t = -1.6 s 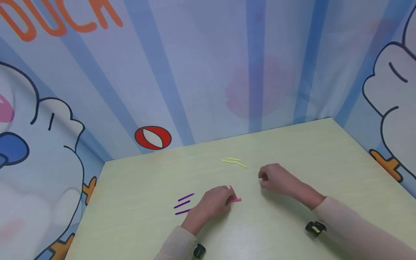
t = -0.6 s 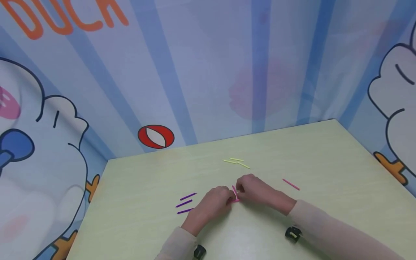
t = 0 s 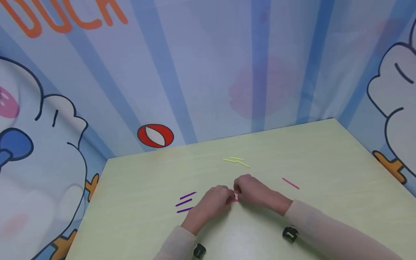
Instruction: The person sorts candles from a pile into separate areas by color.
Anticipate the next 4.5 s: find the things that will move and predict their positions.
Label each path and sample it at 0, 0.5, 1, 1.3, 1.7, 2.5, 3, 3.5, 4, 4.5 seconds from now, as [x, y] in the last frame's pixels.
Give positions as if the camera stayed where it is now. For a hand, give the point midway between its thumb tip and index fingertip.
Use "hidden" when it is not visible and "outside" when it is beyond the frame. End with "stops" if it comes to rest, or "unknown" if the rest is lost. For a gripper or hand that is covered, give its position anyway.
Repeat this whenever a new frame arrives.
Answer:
pink candle: [236, 193] [236, 193] [237, 193] [238, 193] [239, 193] [250, 188] [261, 185] [274, 181] [282, 178] [288, 178]
right hand: [236, 188] [238, 189] [238, 189] [237, 189] [237, 188] [249, 185] [258, 182] [269, 180] [277, 177] [283, 177]

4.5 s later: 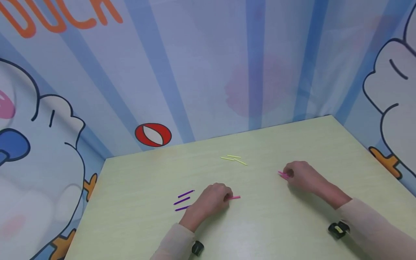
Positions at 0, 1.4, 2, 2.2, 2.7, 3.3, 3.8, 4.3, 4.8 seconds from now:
pink candle: [233, 198] [233, 197] [233, 198] [233, 197] [234, 197] [236, 196] [238, 197] [241, 196] [243, 196]
right hand: [280, 174] [283, 176] [281, 171] [280, 170] [272, 172] [261, 179] [252, 184] [247, 190] [246, 192]

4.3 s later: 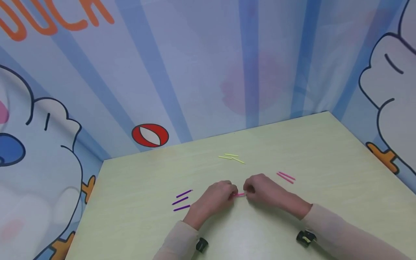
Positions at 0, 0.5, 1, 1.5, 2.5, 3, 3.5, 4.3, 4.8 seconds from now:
pink candle: [239, 195] [241, 195] [243, 195] [243, 196] [242, 193] [245, 194] [252, 191] [264, 188] [269, 187]
left hand: [232, 191] [232, 191] [233, 192] [234, 192] [233, 188] [236, 190] [243, 188] [252, 185] [256, 184]
right hand: [244, 188] [243, 191] [242, 192] [242, 192] [244, 190] [248, 191] [254, 189] [263, 186] [267, 184]

